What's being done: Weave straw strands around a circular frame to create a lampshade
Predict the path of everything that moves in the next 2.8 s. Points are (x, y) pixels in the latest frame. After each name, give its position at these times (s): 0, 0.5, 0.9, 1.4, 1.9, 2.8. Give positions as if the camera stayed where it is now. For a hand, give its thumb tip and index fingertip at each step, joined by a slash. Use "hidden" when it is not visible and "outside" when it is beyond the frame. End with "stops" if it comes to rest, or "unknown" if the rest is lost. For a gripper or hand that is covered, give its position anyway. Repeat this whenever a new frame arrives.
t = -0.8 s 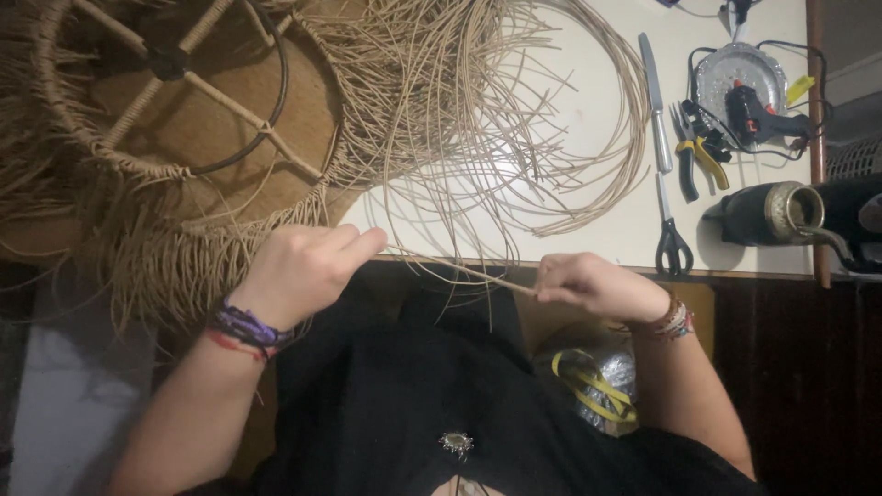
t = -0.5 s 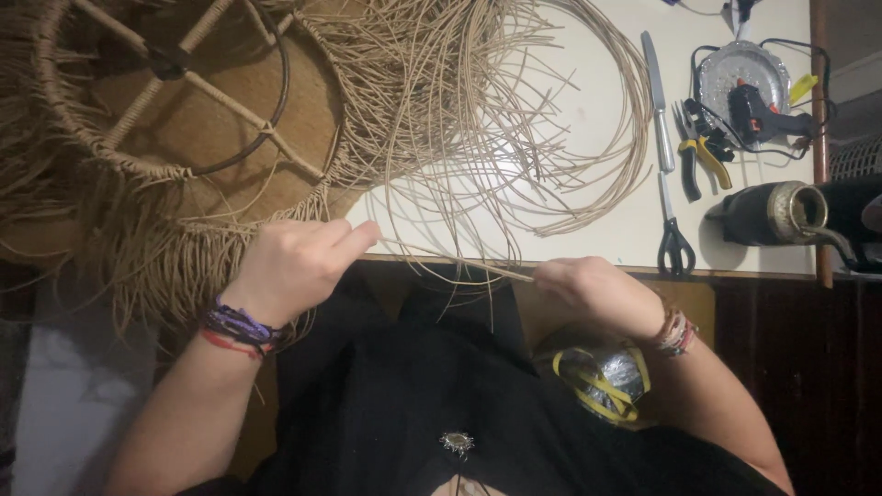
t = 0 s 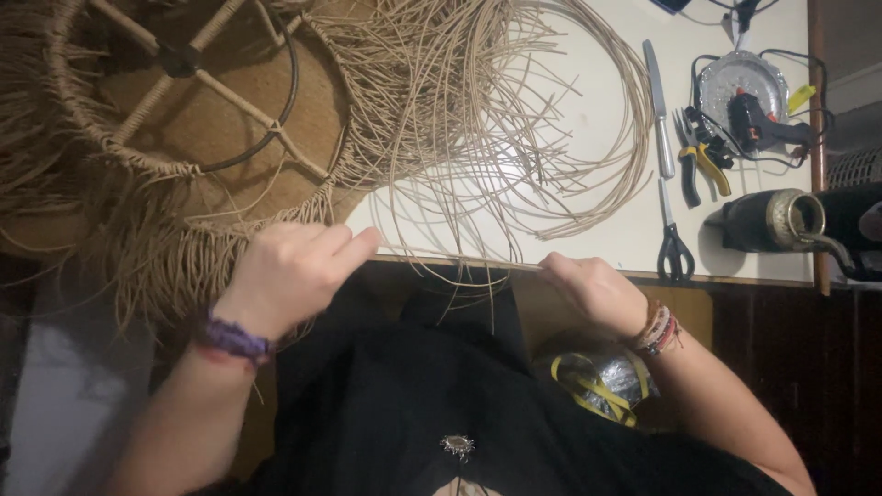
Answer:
long tan straw strand: (460, 259) (373, 333) (318, 307) (52, 185) (284, 183) (265, 181)
left hand: (355, 244)/(372, 236) (319, 376)/(290, 332) (264, 270)/(278, 241) (278, 200)/(249, 156) (315, 222)/(319, 228) (190, 194)/(216, 160)
right hand: (552, 285)/(547, 281) (460, 212)/(443, 216) (274, 148)/(263, 140) (256, 158)/(275, 159) (311, 185)/(287, 179) (275, 191)/(276, 201)

